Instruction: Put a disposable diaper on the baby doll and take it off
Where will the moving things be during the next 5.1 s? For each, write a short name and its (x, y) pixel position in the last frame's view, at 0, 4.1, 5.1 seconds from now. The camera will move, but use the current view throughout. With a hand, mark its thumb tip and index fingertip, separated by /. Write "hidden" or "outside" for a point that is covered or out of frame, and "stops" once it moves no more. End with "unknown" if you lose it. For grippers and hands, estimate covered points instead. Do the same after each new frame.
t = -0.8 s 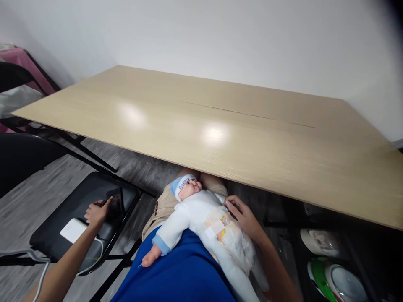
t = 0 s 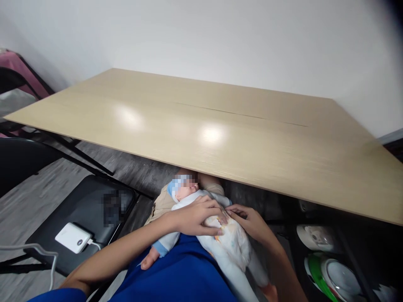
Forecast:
baby doll in white outfit: (207, 220) (196, 214) (196, 214)
white disposable diaper: (230, 235) hidden (216, 192)
left hand: (225, 237)/(226, 226) (252, 262)/(256, 233) (251, 272)/(259, 244)

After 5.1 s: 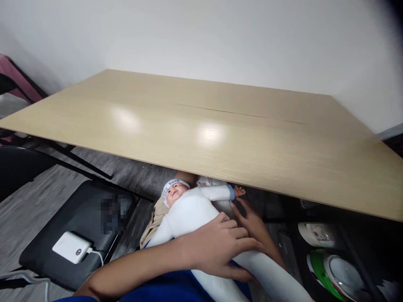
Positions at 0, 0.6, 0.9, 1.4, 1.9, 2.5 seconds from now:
baby doll in white outfit: (198, 220) (198, 223) (194, 225) (206, 239) (231, 184) (227, 172)
white disposable diaper: (217, 195) (210, 182) (210, 182) hidden hidden hidden
left hand: (259, 282)/(265, 250) outside/(260, 270) (219, 279)/(227, 267) (171, 247)/(170, 211) (190, 168)/(197, 153) (190, 158)/(181, 150)
right hand: (234, 200)/(231, 197) (214, 200)/(203, 187) (205, 199)/(201, 193) (228, 206)/(219, 191) (262, 170)/(263, 164) (260, 169)/(268, 166)

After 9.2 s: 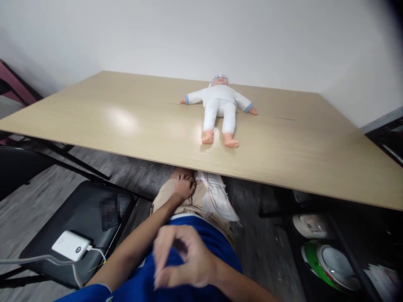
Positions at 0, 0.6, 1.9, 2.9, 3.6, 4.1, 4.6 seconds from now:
baby doll in white outfit: (220, 101) (220, 101) (220, 101) (220, 101) (221, 89) (228, 85) (222, 91)
white disposable diaper: (215, 197) (215, 199) (217, 191) (214, 172) (217, 163) (218, 145) (219, 127)
left hand: (195, 183)/(192, 183) (210, 187)/(205, 191) (214, 185)/(206, 185) (210, 133)/(235, 131) (241, 100)/(250, 92) (241, 80)/(245, 70) (237, 99)/(243, 87)
right hand: (163, 272)/(172, 254) (227, 196)/(227, 200) (236, 189)/(241, 183) (210, 162)/(209, 146) (209, 145)/(210, 133) unknown

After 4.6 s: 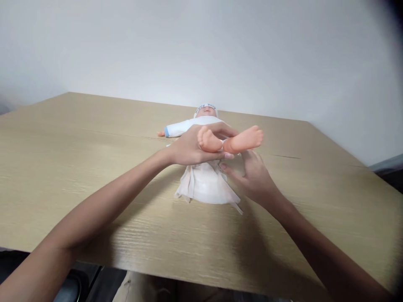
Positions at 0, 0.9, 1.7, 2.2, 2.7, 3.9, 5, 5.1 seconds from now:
baby doll in white outfit: (208, 131) (207, 144) (204, 152) stops
white disposable diaper: (208, 182) (206, 182) (213, 155) (206, 145) (206, 168) (208, 173) (203, 169) (202, 171)
left hand: (235, 162)/(241, 139) (171, 183)/(191, 183) (199, 144)/(194, 151) unknown
right hand: (222, 163)/(223, 148) (243, 189)/(224, 184) (233, 153)/(233, 161) (218, 130)/(216, 135) (226, 153)/(223, 156) (225, 149)/(233, 161) (210, 148)/(206, 150) (194, 148)/(191, 148)

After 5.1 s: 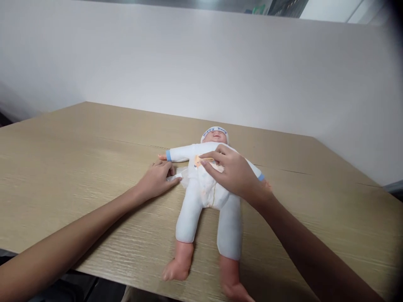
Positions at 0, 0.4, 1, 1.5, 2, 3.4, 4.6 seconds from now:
left hand: (180, 177)/(171, 175) (183, 158)/(173, 167) (203, 155)/(198, 159) (193, 161)/(193, 162) (213, 203)/(198, 198) (206, 194)/(195, 180) (211, 191)/(206, 190)
right hand: (204, 160)/(201, 160) (195, 169)/(195, 165) (203, 157)/(197, 147) (219, 183)/(203, 180) (223, 205)/(224, 201) (226, 195)/(232, 195) (224, 195)/(222, 196)

